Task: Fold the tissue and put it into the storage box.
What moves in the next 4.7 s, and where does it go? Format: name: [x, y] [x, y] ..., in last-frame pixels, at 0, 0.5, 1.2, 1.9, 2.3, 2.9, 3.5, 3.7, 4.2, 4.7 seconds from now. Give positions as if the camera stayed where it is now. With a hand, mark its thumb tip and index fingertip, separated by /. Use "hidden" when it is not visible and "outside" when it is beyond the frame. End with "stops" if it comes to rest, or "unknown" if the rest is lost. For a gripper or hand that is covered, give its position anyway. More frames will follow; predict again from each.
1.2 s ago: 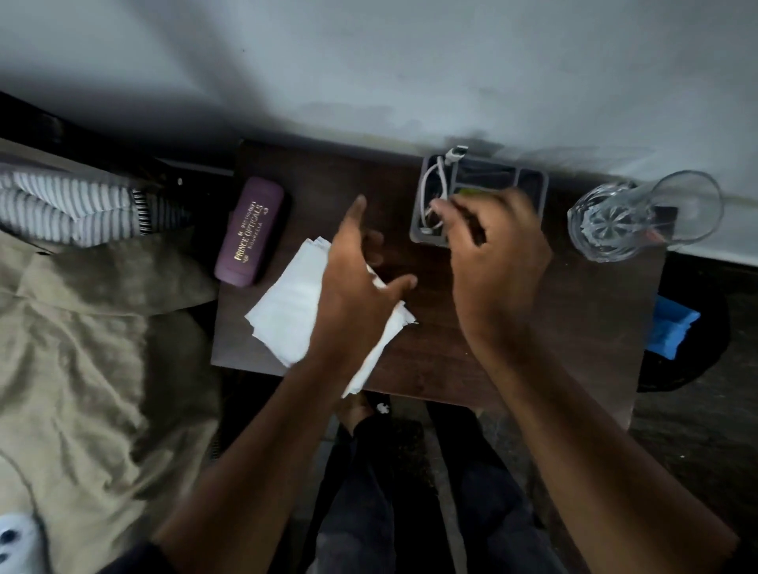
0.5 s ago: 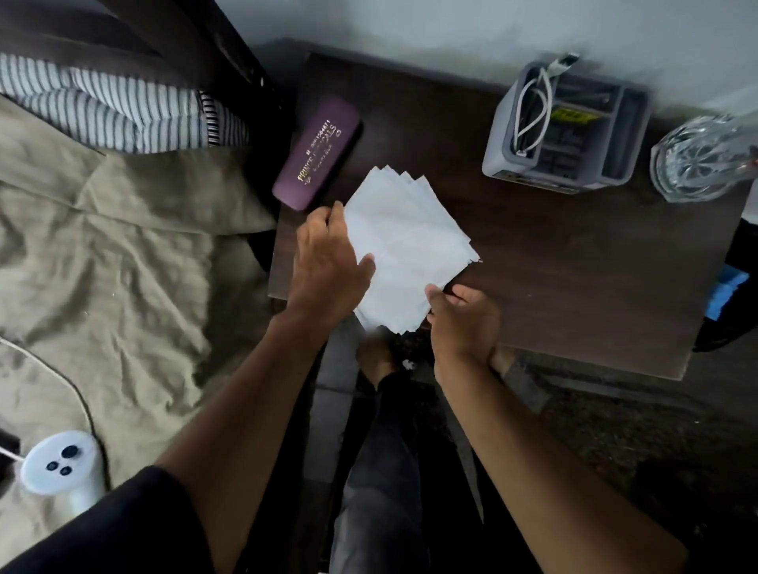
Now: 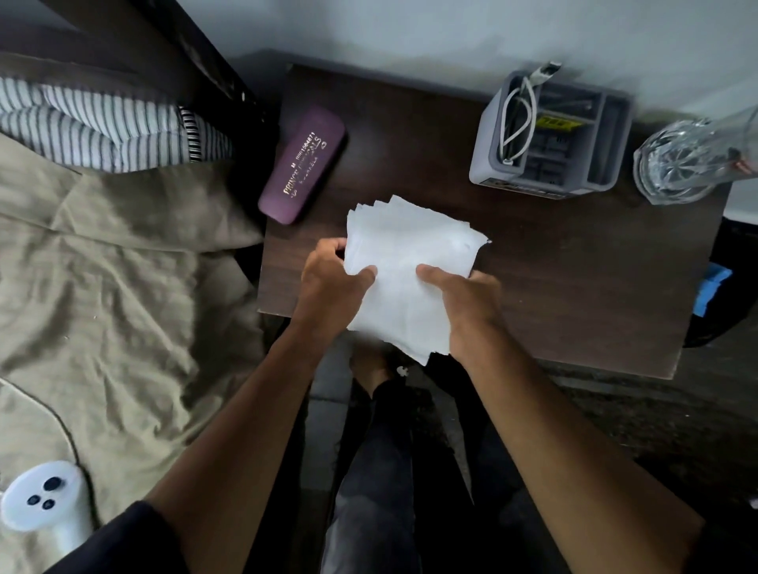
stack of white tissues: [409, 275] [453, 273] [560, 233] [615, 230] [689, 163] outside [703, 109] [686, 111] [651, 133] [644, 113]
left hand: [372, 264]/[349, 244] [433, 248]/[420, 229] [551, 229]/[552, 261] [620, 179]/[595, 192] [713, 79]/[682, 96] [674, 107]/[664, 99] [643, 76]/[647, 106] [642, 69]/[644, 106] [610, 90]/[605, 105] [522, 119]/[512, 144]
right hand: [412, 272]/[427, 275] [476, 267]/[468, 244] [556, 239]/[556, 245] [607, 280]/[590, 267] [659, 189]/[655, 173] [694, 120]/[709, 100] [646, 137]/[667, 118] [626, 155]/[642, 128] [617, 146]/[638, 135] [568, 194]/[594, 165]

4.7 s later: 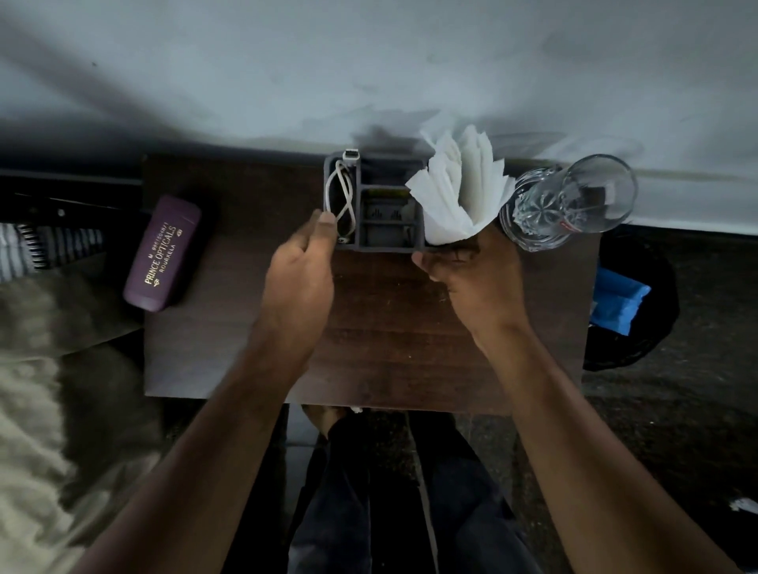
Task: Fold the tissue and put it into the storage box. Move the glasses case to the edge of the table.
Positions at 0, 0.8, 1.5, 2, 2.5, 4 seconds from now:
purple glasses case: [161, 252] [161, 252] [169, 248] [224, 214] stops
left hand: [327, 211]/[345, 223] [161, 272]/[178, 262] [81, 297]/[129, 283] [155, 223]/[172, 188] [189, 214]/[185, 186] [275, 209]/[294, 199]
right hand: [416, 261]/[441, 228] [249, 295]/[241, 274] [183, 241]/[205, 195] [238, 257]/[260, 228] [245, 256]/[295, 211] [416, 273]/[435, 212]

